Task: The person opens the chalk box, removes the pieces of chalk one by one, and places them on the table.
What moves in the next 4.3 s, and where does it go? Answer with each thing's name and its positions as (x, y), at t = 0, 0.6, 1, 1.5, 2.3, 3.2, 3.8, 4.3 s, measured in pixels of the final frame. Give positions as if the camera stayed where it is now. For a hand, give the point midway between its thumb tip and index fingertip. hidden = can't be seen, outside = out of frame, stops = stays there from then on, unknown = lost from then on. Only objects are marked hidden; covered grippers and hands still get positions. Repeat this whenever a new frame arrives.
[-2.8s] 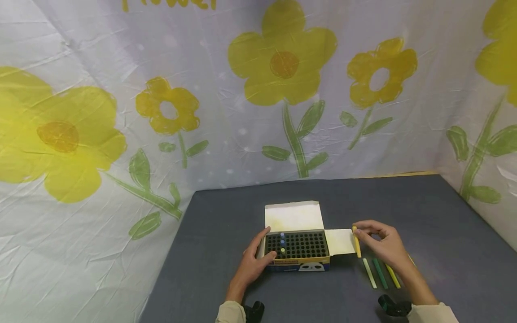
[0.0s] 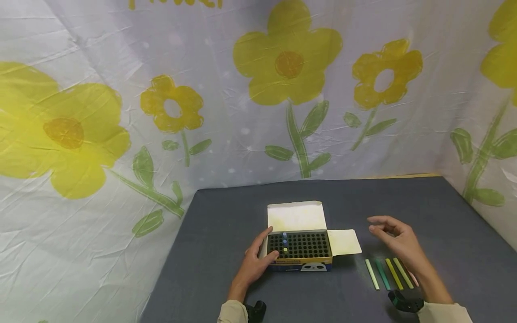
light green chalk stick: (285, 249) (285, 249) (285, 249) (285, 249) (285, 250) (284, 248) (284, 243) (295, 244)
right hand: (363, 224) (328, 226) (311, 232) (292, 239) (280, 250) (278, 248) (279, 237) (291, 231)

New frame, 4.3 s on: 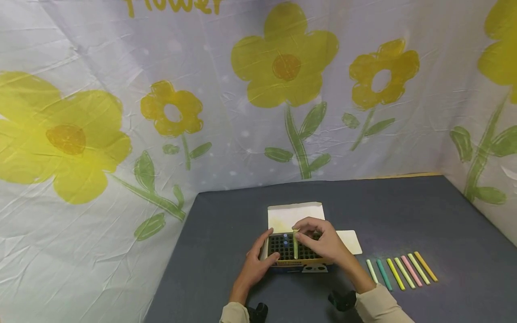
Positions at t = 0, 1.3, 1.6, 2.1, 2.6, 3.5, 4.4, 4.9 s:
light green chalk stick: (296, 245) (368, 246) (389, 246) (420, 252) (434, 263) stops
right hand: (291, 232) (360, 231) (380, 232) (405, 238) (414, 248) (415, 249) (359, 225) (333, 224)

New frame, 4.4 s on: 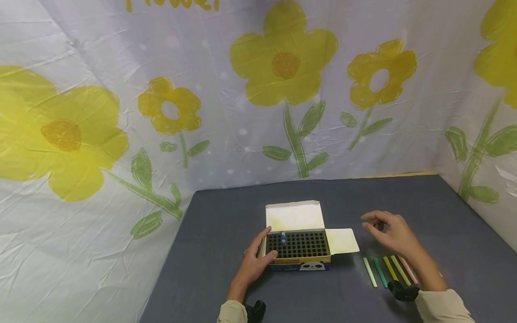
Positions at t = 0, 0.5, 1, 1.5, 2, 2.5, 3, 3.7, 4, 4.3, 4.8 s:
dark blue chalk stick: (284, 241) (284, 241) (284, 241) (284, 241) (284, 241) (283, 241) (282, 241) (284, 237) (289, 234) (298, 234) (319, 234)
right hand: (356, 223) (330, 222) (307, 228) (285, 240) (278, 242) (278, 242) (276, 240) (277, 229) (282, 225) (291, 223) (314, 221)

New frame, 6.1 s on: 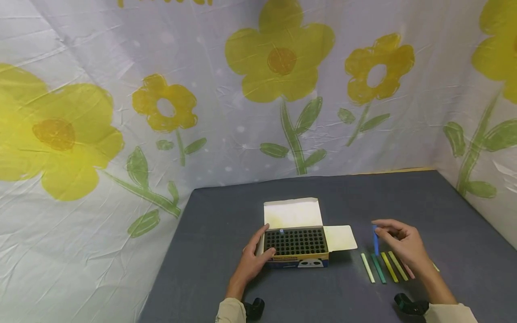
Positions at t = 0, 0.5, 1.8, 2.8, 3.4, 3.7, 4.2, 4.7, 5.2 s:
dark blue chalk stick: (376, 240) (409, 244) (430, 253) hidden (431, 256) stops
right hand: (369, 226) (400, 229) (413, 244) (383, 218) (337, 219) (325, 220) (309, 223) (290, 230) (279, 233)

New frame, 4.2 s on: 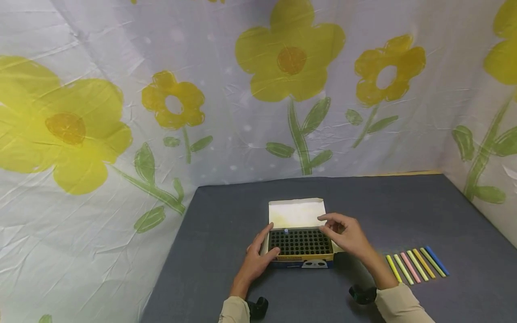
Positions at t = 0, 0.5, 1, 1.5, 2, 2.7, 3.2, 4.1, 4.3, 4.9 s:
pale blue chalk stick: (286, 231) (286, 231) (286, 231) (286, 231) (286, 230) (284, 230) (286, 226) (307, 227) (317, 229) (348, 232)
right hand: (314, 224) (295, 230) (284, 233) (281, 232) (280, 230) (278, 228) (280, 221) (305, 215) (314, 216) (343, 219)

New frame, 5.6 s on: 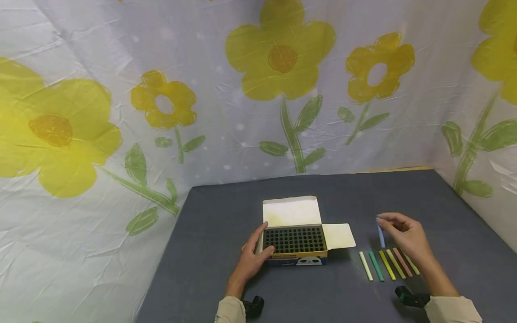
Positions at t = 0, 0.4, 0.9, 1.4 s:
pale blue chalk stick: (380, 233) (410, 239) (431, 248) (437, 254)
right hand: (373, 220) (399, 223) (418, 231) (420, 238)

